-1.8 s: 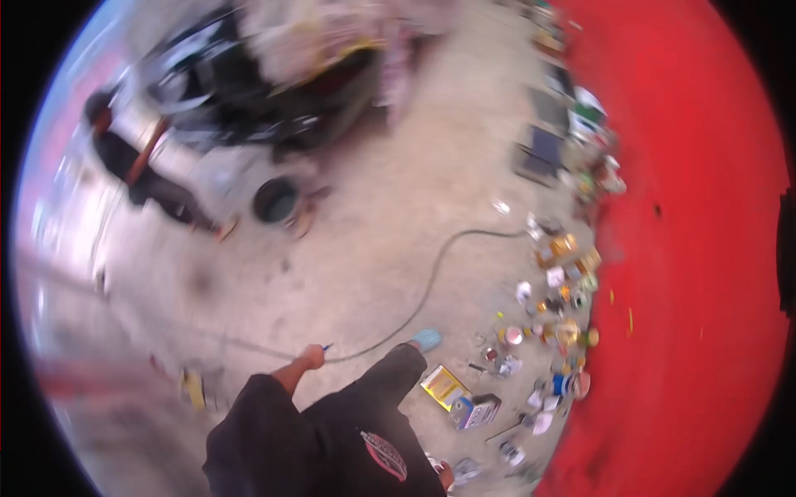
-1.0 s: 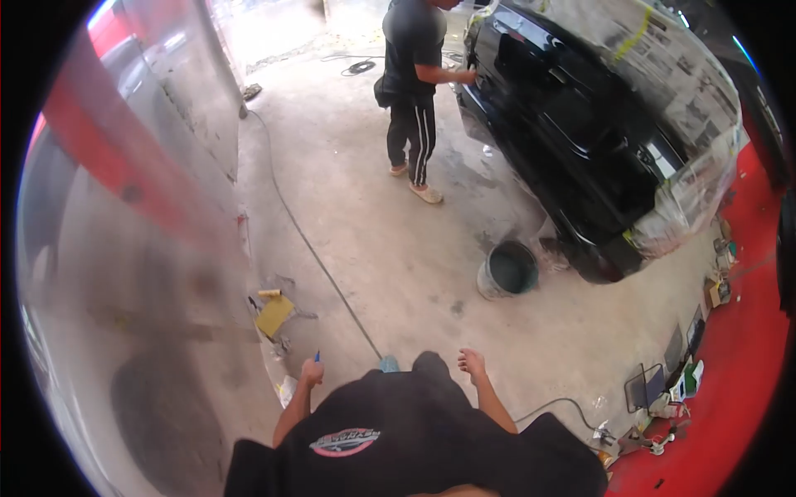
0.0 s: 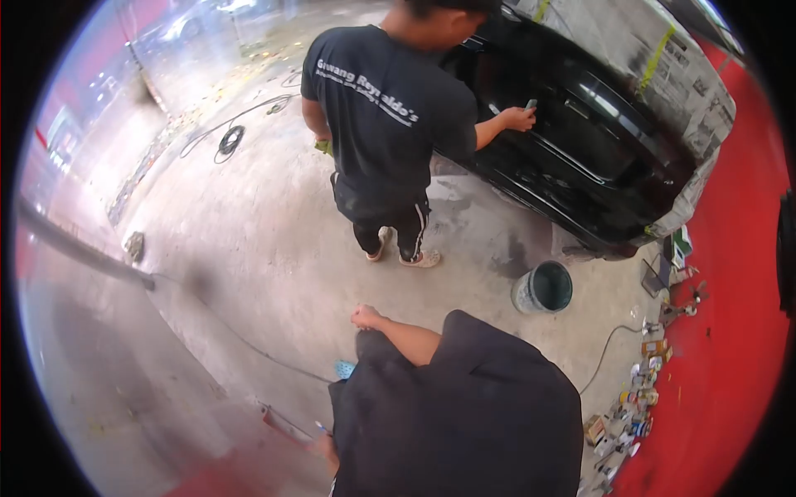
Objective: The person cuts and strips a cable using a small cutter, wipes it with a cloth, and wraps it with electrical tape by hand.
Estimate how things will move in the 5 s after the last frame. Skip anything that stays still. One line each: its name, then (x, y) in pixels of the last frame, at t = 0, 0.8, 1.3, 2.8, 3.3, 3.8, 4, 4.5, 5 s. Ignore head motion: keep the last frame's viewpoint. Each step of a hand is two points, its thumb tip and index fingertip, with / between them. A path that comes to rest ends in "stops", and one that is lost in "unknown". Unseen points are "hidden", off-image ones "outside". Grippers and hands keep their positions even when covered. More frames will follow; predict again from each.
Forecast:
blue utility cutter: (323, 430) (203, 252) (178, 181) (259, 103) (276, 108) (294, 85) (292, 87) (289, 82) (281, 86)
long black electrical cable: (275, 101) (275, 101) (275, 101) (275, 101) (278, 103) (290, 84) (287, 85) stops
left hand: (317, 424)/(323, 428) (219, 303)/(222, 306) (179, 179)/(180, 182) (259, 103)/(258, 104) (276, 108)/(276, 108) (294, 88)/(293, 89) (292, 88)/(291, 90) (287, 81)/(288, 85) (280, 87)/(283, 85)
right hand: (353, 317)/(355, 321) (256, 200)/(258, 203) (272, 145)/(272, 148) (258, 90)/(258, 91) (269, 93)/(270, 94) (279, 91)/(279, 91) stops

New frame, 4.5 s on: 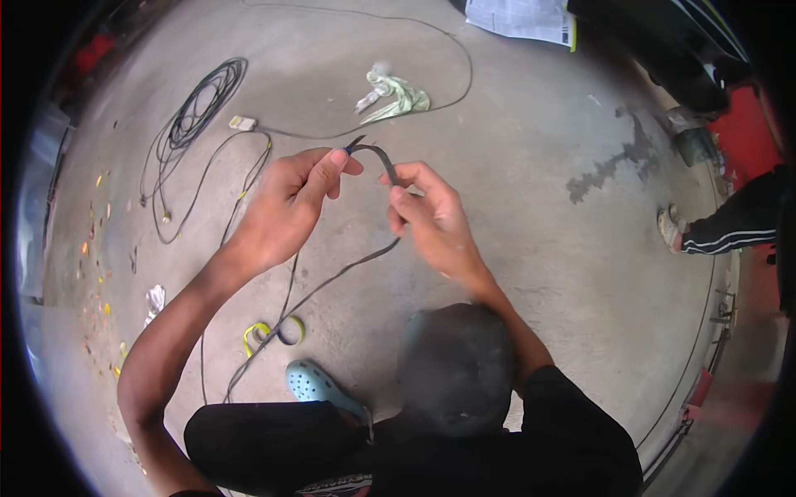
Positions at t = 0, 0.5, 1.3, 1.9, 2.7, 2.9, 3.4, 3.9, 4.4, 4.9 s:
blue utility cutter: (347, 150) (306, 226) (309, 237) (332, 235) (340, 235) (342, 234) (341, 232) (344, 230) (332, 230) (335, 240)
long black electrical cable: (383, 158) (341, 206) (319, 204) (394, 222) (395, 219) (396, 218) (389, 209) (362, 205) (352, 211) (349, 220)
left hand: (348, 155)/(353, 174) (309, 234)/(321, 205) (310, 244)/(328, 225) (332, 246)/(348, 228) (340, 244)/(363, 225) (342, 243)/(363, 222) (347, 238)/(362, 213) (347, 237)/(354, 222) (338, 236)/(348, 217) (337, 247)/(353, 232)
right hand: (394, 189)/(387, 184) (372, 226)/(368, 226) (351, 244)/(354, 235) (360, 246)/(376, 244) (367, 243)/(384, 246) (367, 241)/(385, 245) (370, 234)/(383, 236) (366, 228)/(387, 234) (367, 231)/(375, 231) (373, 233)/(377, 244)

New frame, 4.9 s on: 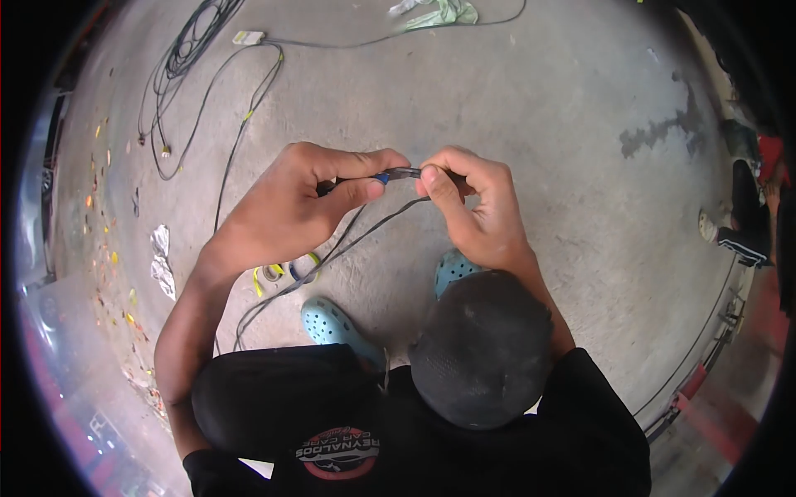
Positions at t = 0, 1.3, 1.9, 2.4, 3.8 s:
blue utility cutter: (368, 180) (370, 195) stops
long black electrical cable: (409, 173) (414, 185) (412, 184) (411, 188) (413, 194)
left hand: (372, 191)/(393, 168) (383, 203)/(411, 176) (384, 203)/(409, 176) (379, 209)/(401, 190) (380, 207)/(392, 183)
right hand: (425, 173)/(426, 187) (429, 183)/(434, 189) (428, 185)/(434, 187) (420, 196)/(429, 191) (406, 197)/(428, 196)

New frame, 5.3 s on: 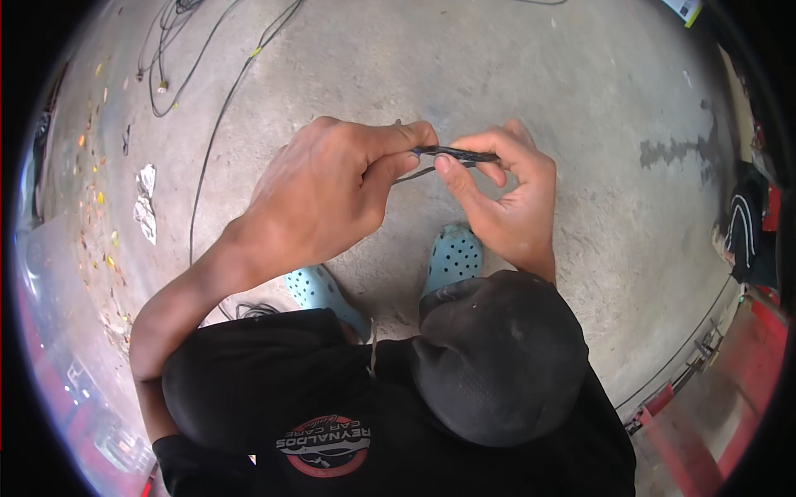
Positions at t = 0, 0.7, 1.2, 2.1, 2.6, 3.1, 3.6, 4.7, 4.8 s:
blue utility cutter: (412, 152) (382, 158) (409, 58) stops
long black electrical cable: (442, 152) (443, 146) (453, 104) (449, 130) (446, 138) (448, 133) (449, 119) (491, 115) (487, 110)
left hand: (388, 158)/(408, 137) (375, 152)/(397, 134) (401, 43)/(407, 20) (442, 141)/(440, 148) (439, 146)/(438, 153) (446, 135)/(445, 144) (435, 118)/(444, 127) (443, 100)/(443, 113) (435, 92)/(441, 102)
right hand: (443, 164)/(454, 156) (451, 154)/(461, 155) (457, 126)/(451, 125) (451, 130)/(446, 129) (446, 140)/(444, 143) (451, 127)/(454, 139) (444, 117)/(450, 129) (499, 112)/(485, 141) (491, 111)/(483, 144)

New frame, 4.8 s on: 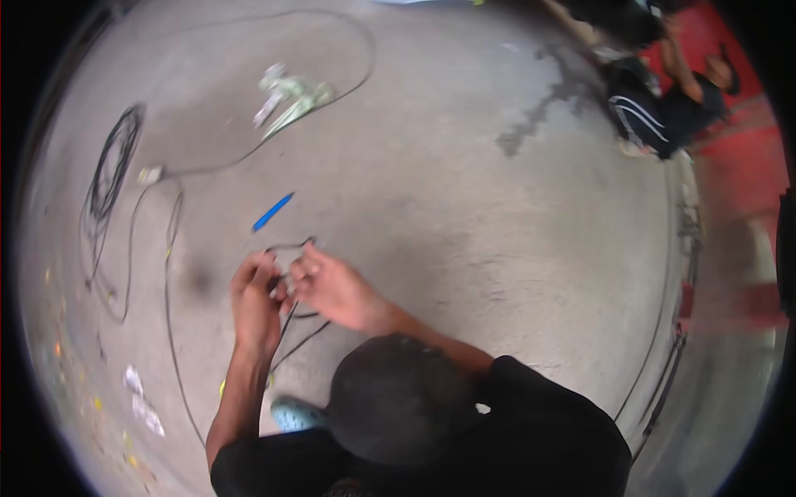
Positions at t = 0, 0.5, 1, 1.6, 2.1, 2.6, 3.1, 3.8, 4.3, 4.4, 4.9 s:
long black electrical cable: (306, 245) (292, 265) (296, 257) (293, 261) (292, 253) (291, 255) (274, 262) (254, 238) (250, 243) (253, 240) (334, 264)
left hand: (267, 256)/(274, 260) (256, 266)/(268, 279) (265, 267)/(277, 287) (262, 285)/(268, 296) (262, 282)/(274, 284) (272, 279)/(282, 284) (271, 274)/(282, 281) (225, 332)/(230, 330) (159, 416)/(160, 415) (150, 411)/(150, 411) (137, 384)/(135, 387)
right hand: (311, 242)/(316, 269) (302, 259)/(285, 271) (308, 252)/(310, 273) (311, 257)/(313, 286) (294, 288)/(298, 275) (301, 265)/(298, 280) (334, 238)/(339, 267) (263, 249)/(268, 255) (263, 257)/(270, 268) (265, 256)/(272, 266) (340, 286)/(341, 286)

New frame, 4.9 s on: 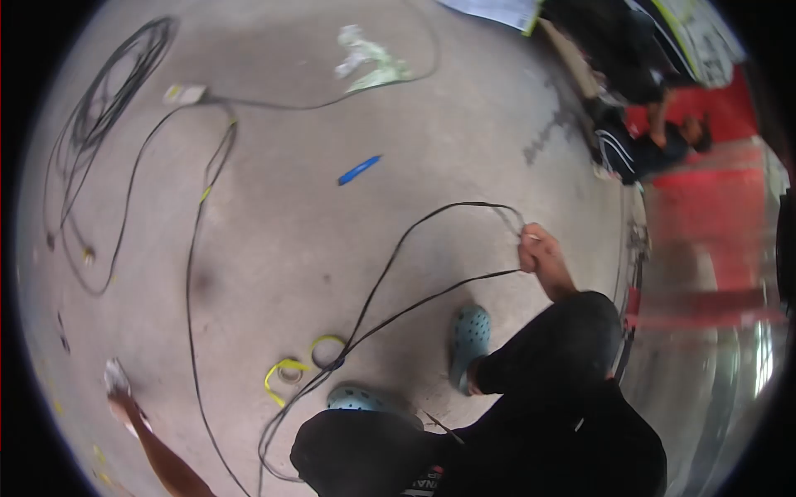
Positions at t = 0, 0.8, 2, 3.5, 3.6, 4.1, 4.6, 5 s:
long black electrical cable: (514, 221) (511, 261) (556, 299) (582, 311) (580, 307) (569, 291) (563, 280) (559, 273)
white cloth rag: (122, 391) (426, 216) (541, 321) (569, 339) (564, 331) (537, 319) (529, 301) (529, 292)
left hand: (114, 384)/(110, 388) (477, 186)/(460, 194) (547, 309)/(537, 314) (576, 319)/(573, 319) (579, 314)/(576, 312) (558, 302)/(558, 300) (544, 290)/(551, 286) (542, 280)/(546, 278)
right hand: (520, 238)/(516, 239) (520, 275)/(514, 274) (553, 297)/(546, 294) (575, 304)/(569, 308) (578, 306)/(572, 310) (578, 290)/(567, 296) (572, 281)/(564, 289) (565, 276)/(557, 285)

